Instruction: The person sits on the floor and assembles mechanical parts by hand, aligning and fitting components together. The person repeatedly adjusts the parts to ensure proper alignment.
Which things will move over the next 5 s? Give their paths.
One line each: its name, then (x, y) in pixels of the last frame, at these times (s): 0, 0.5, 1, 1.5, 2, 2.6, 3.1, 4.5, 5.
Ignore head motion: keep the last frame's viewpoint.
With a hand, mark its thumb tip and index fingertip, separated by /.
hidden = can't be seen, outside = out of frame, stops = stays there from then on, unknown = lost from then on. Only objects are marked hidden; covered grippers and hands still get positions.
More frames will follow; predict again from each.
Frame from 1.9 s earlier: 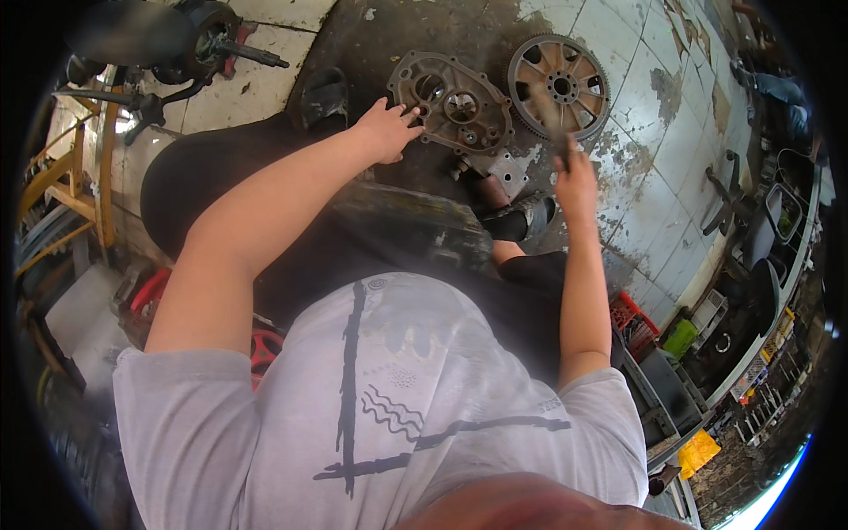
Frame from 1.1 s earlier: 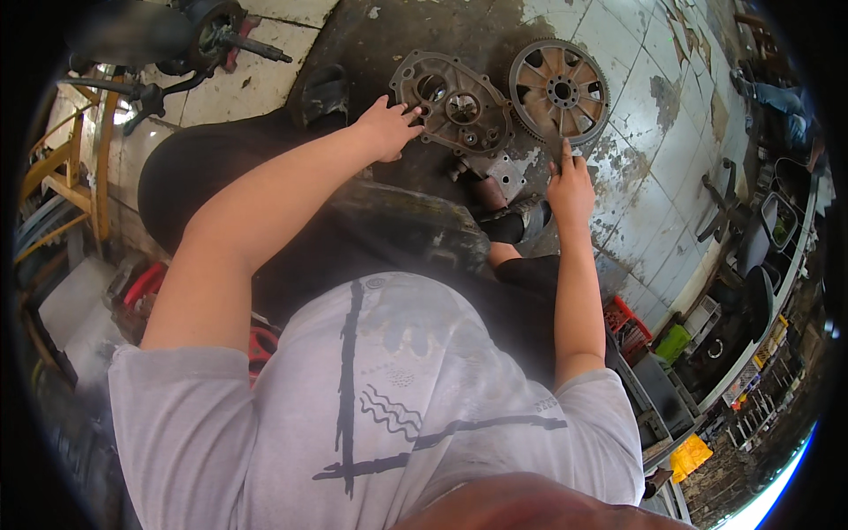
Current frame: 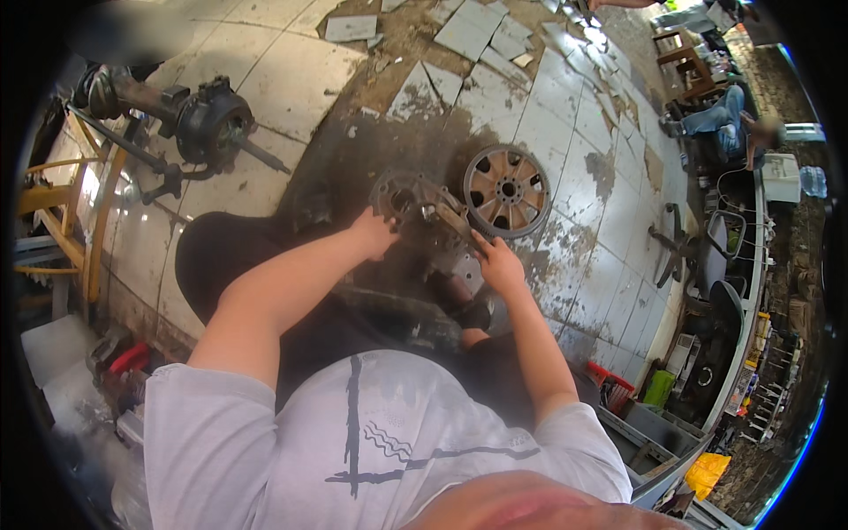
wooden-handled wire brush: (458, 225) (442, 191) (480, 239) (445, 192) (468, 191) (488, 209) (497, 260) (455, 241) (471, 223)
right hand: (478, 254)/(475, 230) (457, 213)/(451, 192) (507, 255)/(499, 235) (466, 214)/(462, 194) (482, 217)/(478, 196) (506, 229)/(502, 211) (518, 257)/(513, 246) (486, 262)/(478, 241) (493, 259)/(483, 236)

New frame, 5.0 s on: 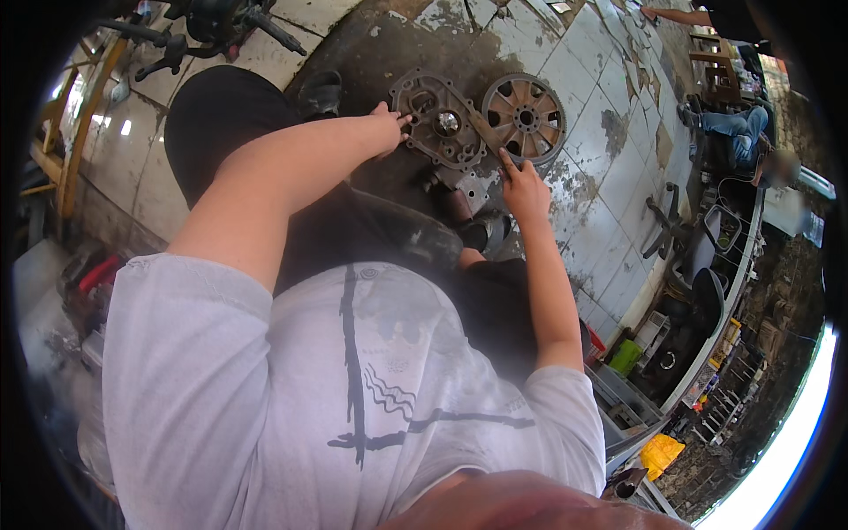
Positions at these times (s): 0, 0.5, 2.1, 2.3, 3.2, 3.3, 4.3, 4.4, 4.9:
wooden-handled wire brush: (490, 139) (490, 152) (525, 194) (516, 164) (494, 187) stops
dark grey sandpaper sheet: hidden hidden hidden hidden hidden hidden hidden (475, 174) (490, 146)
left hand: (371, 164)/(403, 137) (371, 160)/(404, 135) (371, 165)/(405, 136) (373, 163)/(409, 136) (371, 161)/(405, 137) (369, 160)/(404, 136) (368, 164)/(403, 135) (369, 163)/(402, 137) (381, 135)/(370, 116)
right hand: (506, 180)/(499, 155) (509, 182)/(502, 156) (541, 201)/(542, 194) (540, 203)/(541, 189) (462, 207)/(467, 199) (457, 207)/(465, 199) (449, 203)/(456, 194) (473, 192)/(479, 186) (494, 147)/(501, 145)

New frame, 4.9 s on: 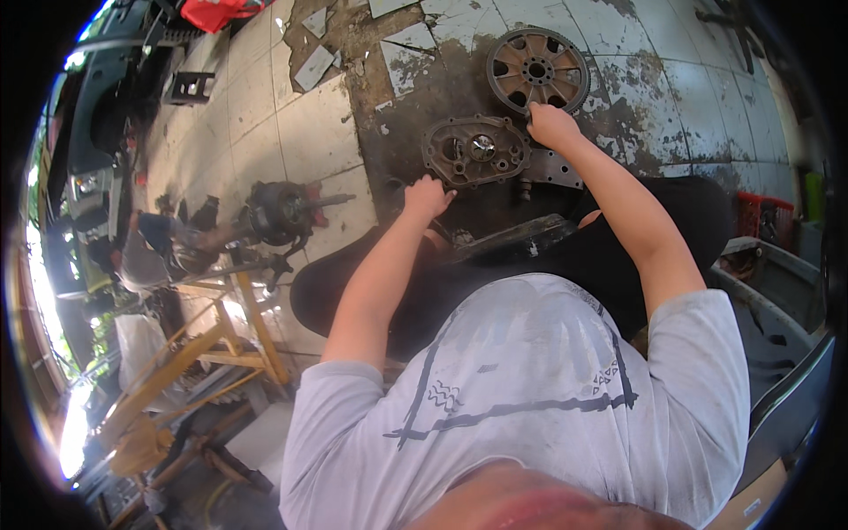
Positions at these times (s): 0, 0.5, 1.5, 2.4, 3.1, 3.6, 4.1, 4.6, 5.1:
dark grey sandpaper sheet: (529, 126) (520, 128) (539, 164) (514, 152) (515, 153) (516, 159) (518, 157) (519, 146) (518, 137)
left hand: (456, 193)/(438, 186) (451, 171)/(444, 179) (451, 156)/(432, 145) (503, 192)/(475, 140) (506, 201)/(478, 142) stops
right hand: (531, 125)/(536, 116) (519, 147)/(523, 128) (529, 192)/(532, 173) (528, 178)/(521, 159) (511, 193)/(518, 159) (511, 202)/(520, 169) (510, 196)/(519, 163) (508, 196)/(521, 163) (506, 190)/(519, 157)

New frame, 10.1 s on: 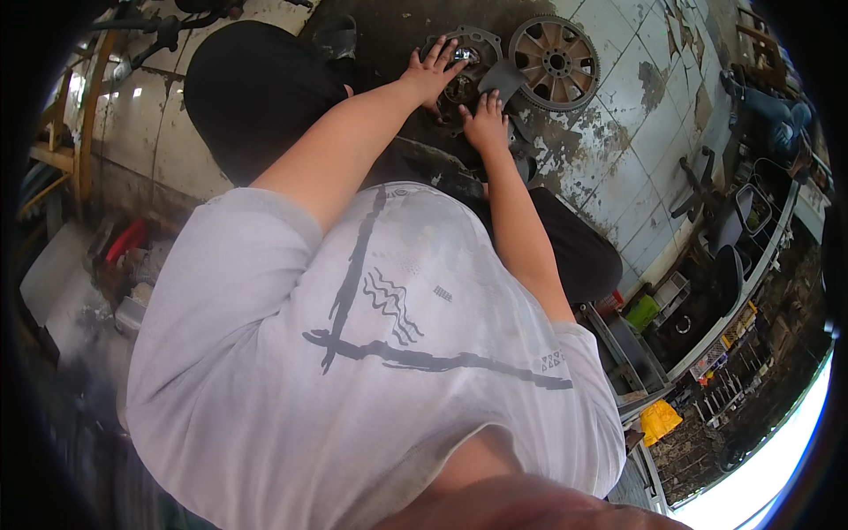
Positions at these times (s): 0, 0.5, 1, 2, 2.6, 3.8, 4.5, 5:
dark grey sandpaper sheet: (501, 83) (487, 88) (490, 86) (476, 97) (476, 95) (492, 88) (492, 83) (503, 82)

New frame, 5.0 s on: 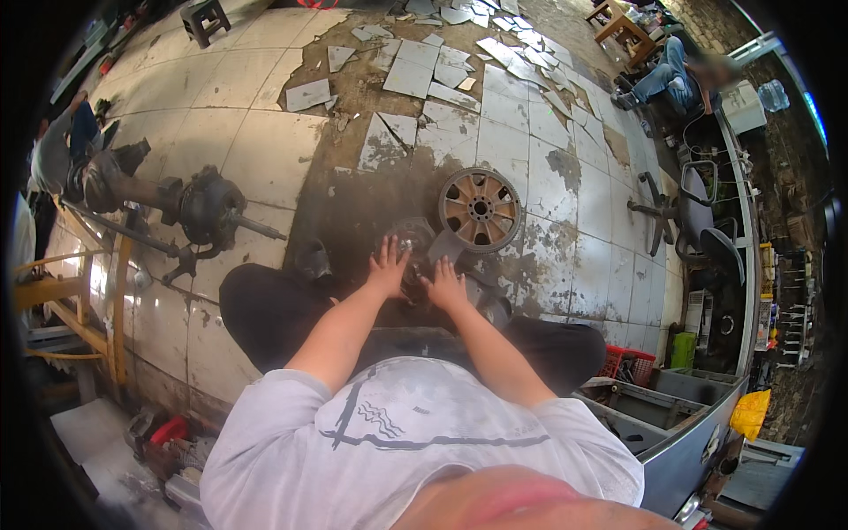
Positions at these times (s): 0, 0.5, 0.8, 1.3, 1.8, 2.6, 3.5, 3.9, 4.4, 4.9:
dark grey sandpaper sheet: (447, 250) (437, 262) (441, 252) (439, 255) (437, 258) (445, 250) (436, 265) (437, 263) stops

